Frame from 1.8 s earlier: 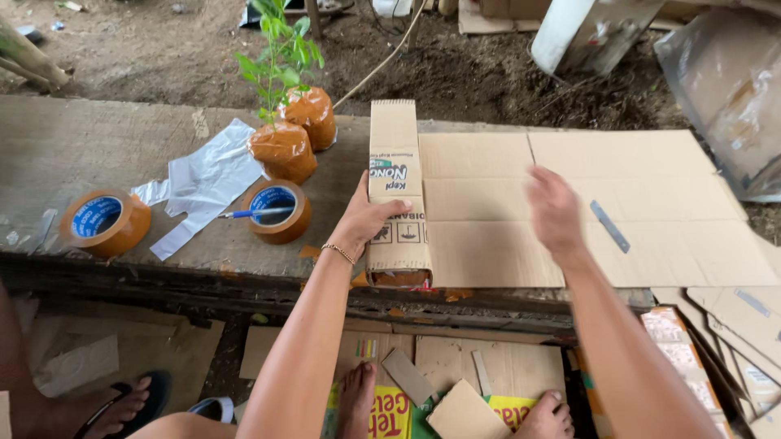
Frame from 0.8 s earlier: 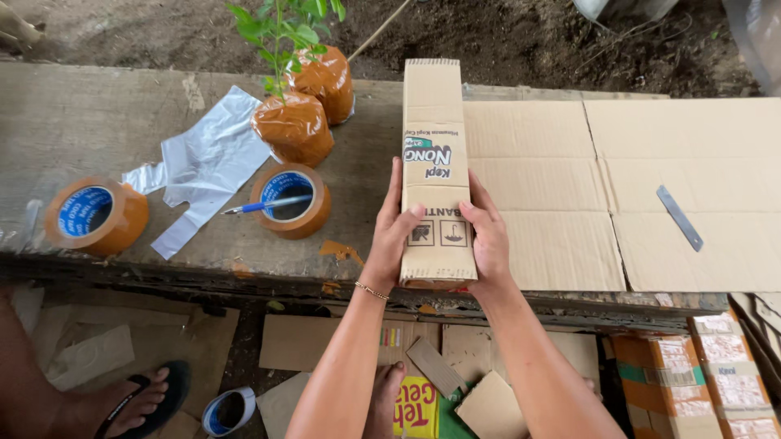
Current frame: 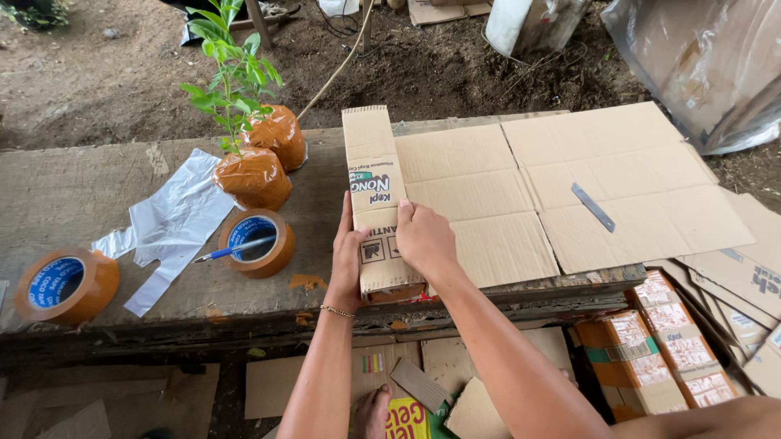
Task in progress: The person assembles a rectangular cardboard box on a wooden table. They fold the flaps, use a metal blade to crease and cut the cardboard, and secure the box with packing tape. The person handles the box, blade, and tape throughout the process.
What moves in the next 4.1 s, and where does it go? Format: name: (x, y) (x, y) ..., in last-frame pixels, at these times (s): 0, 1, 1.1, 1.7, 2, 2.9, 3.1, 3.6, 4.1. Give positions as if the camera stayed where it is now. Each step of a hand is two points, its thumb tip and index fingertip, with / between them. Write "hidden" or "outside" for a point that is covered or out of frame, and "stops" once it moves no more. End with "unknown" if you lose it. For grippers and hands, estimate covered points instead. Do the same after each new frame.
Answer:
folded printed cardboard box: (379, 199) (402, 194) (410, 194) (428, 198) (432, 199) (436, 198) (434, 199) (434, 209) (431, 215)
left hand: (366, 231)/(352, 192) (385, 225)/(385, 197) (399, 234)/(389, 196) (431, 254)/(398, 203) (433, 252)/(399, 203) (431, 243)/(400, 201) (423, 213)/(395, 192) (423, 194)/(395, 157) (413, 170)/(389, 148)
right hand: (405, 202)/(403, 219) (442, 199)/(445, 202) (451, 202)/(459, 202) (468, 208)/(466, 211) (495, 207)/(457, 195) (472, 223)/(457, 194) (473, 226)/(455, 195) (453, 179)/(445, 151) (441, 164)/(434, 135)

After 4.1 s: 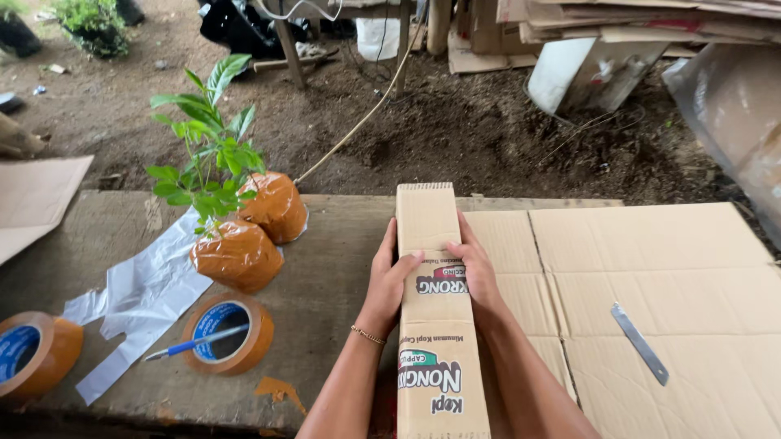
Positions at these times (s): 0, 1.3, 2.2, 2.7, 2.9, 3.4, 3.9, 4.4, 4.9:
folded printed cardboard box: (436, 305) (436, 297) (438, 304) (435, 300) (431, 298) (419, 291) (417, 296) (431, 295) (427, 293)
left hand: (418, 252)/(398, 219) (433, 346)/(398, 278) (426, 374)/(399, 302) (420, 362)/(396, 296) (412, 339)/(409, 284) (423, 270)/(418, 274) (419, 273)/(385, 245) (434, 284)/(397, 250) (428, 282)/(395, 252)
right hand: (453, 247)/(450, 209) (465, 330)/(461, 282) (493, 361)/(470, 309) (465, 362)/(464, 304) (457, 352)/(457, 298) (446, 340)/(450, 290) (441, 269)/(433, 245) (451, 234)/(442, 205) (453, 230)/(444, 212)

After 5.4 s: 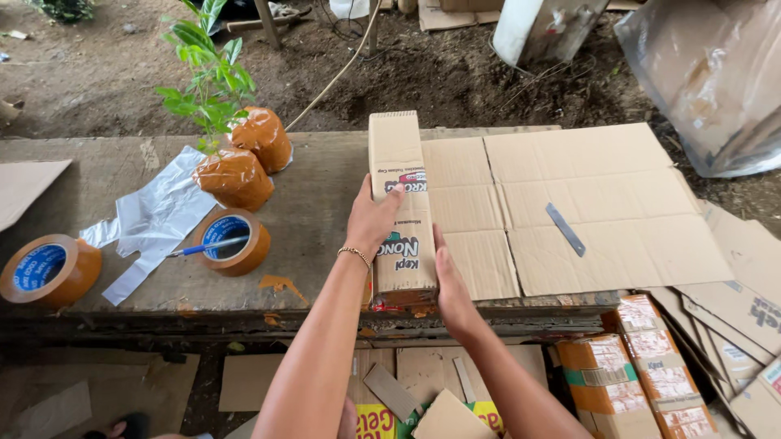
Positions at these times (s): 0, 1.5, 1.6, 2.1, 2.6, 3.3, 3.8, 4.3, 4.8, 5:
metal cutter blade: (565, 229) (423, 152) (421, 151) (424, 148) (426, 147) (438, 231) (435, 347) (443, 165) (423, 147) (420, 145)
right hand: (443, 247)/(434, 224) (420, 162)/(422, 159) (419, 161)/(421, 158) (419, 156)/(421, 143) (429, 158)/(426, 153) (445, 233)/(440, 234) (460, 332)/(441, 323) (441, 173)/(441, 160) (426, 157)/(419, 148) (421, 155)/(416, 148)

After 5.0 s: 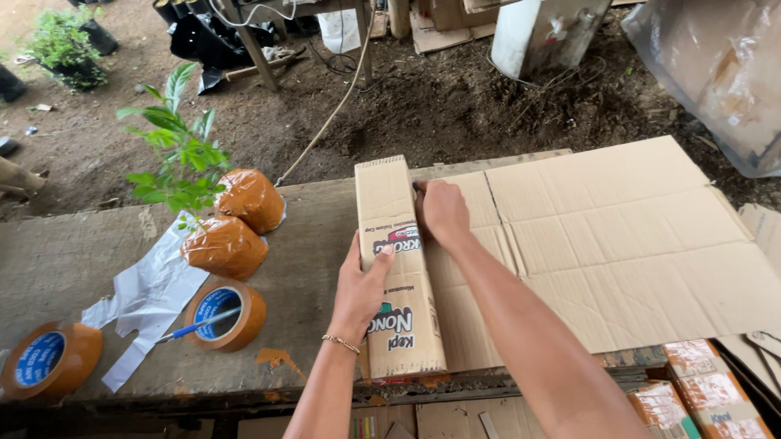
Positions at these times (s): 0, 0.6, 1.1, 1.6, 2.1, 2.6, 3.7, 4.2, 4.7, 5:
folded printed cardboard box: (397, 262) (404, 256) (405, 253) (407, 252) (412, 249) (415, 248) (445, 236) (445, 244) (456, 244) (453, 245)
metal cutter blade: (417, 188) (424, 283) (554, 267) (592, 305) stops
left hand: (389, 247)/(372, 225) (397, 241)/(367, 222) (399, 236)/(372, 217) (402, 233)/(367, 217) (378, 287)/(379, 253) (372, 282)/(378, 254) (440, 268)/(410, 253) (429, 268)/(405, 241) (444, 268)/(423, 233) (440, 246)/(420, 227)
right hand: (422, 193)/(417, 184) (450, 274)/(449, 276) (593, 274)/(593, 260) (435, 241)/(431, 263) (443, 245)/(450, 264) (447, 246)/(450, 268) (493, 243)/(505, 252) (498, 255)/(501, 254) (472, 281)/(490, 230) (465, 277)/(487, 228)

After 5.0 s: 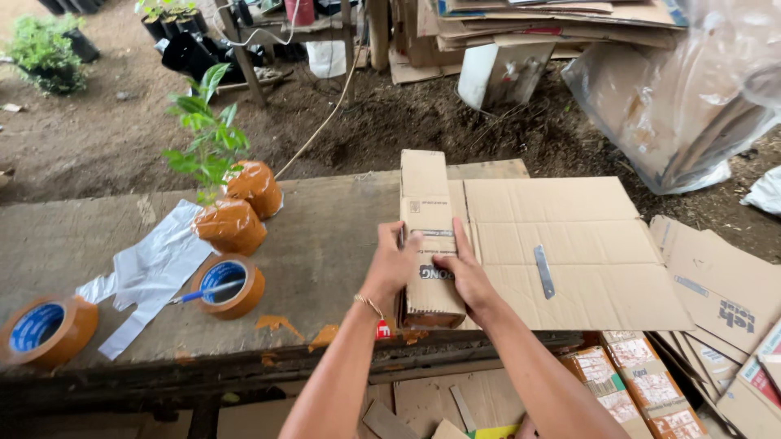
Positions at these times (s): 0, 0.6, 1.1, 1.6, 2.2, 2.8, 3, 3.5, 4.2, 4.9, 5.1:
left hand: (419, 235)/(401, 222) (407, 195)/(401, 174) (394, 252)/(394, 231) (392, 287)/(394, 259) (421, 263)/(388, 256) (415, 272)/(391, 235) (423, 257)/(381, 249) (350, 258)/(376, 246) (437, 272)/(397, 238) (431, 265)/(391, 233) (420, 270)/(384, 242)
right hand: (440, 259)/(457, 222) (430, 240)/(435, 205) (416, 196)/(414, 175) (416, 193)/(414, 172) (414, 195)/(412, 173) (410, 199)/(416, 173) (402, 205)/(416, 174) (401, 205)/(415, 174) (421, 191)/(433, 168) (448, 276)/(448, 233) (441, 288)/(446, 237)

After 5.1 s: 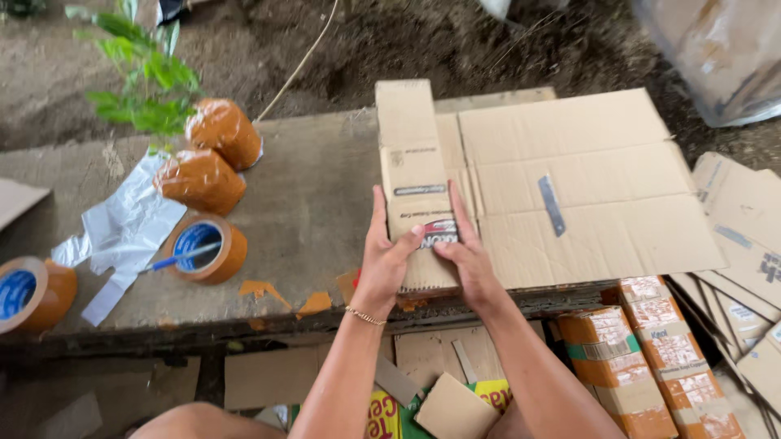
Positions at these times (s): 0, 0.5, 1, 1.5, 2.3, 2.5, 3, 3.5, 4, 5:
metal cutter blade: (552, 205) (552, 205) (552, 205) (552, 205) (552, 205) (558, 196) (532, 207) (542, 207) (484, 146) (452, 118)
left hand: (419, 229)/(379, 194) (416, 220)/(387, 171) (446, 247)/(384, 173) (448, 250)/(387, 177) (446, 244)/(381, 174) (447, 239)/(383, 172) (444, 243)/(380, 175) (444, 245)/(381, 179) (440, 247)/(382, 178) (440, 252)/(381, 185)
right hand: (443, 249)/(452, 187) (433, 243)/(445, 186) (533, 207)/(570, 177) (460, 208)/(439, 188) (487, 207)/(496, 191) (534, 205)/(554, 205) (537, 192)/(545, 184) (552, 220)/(550, 217) (465, 153)/(462, 149) (431, 134)/(430, 126)

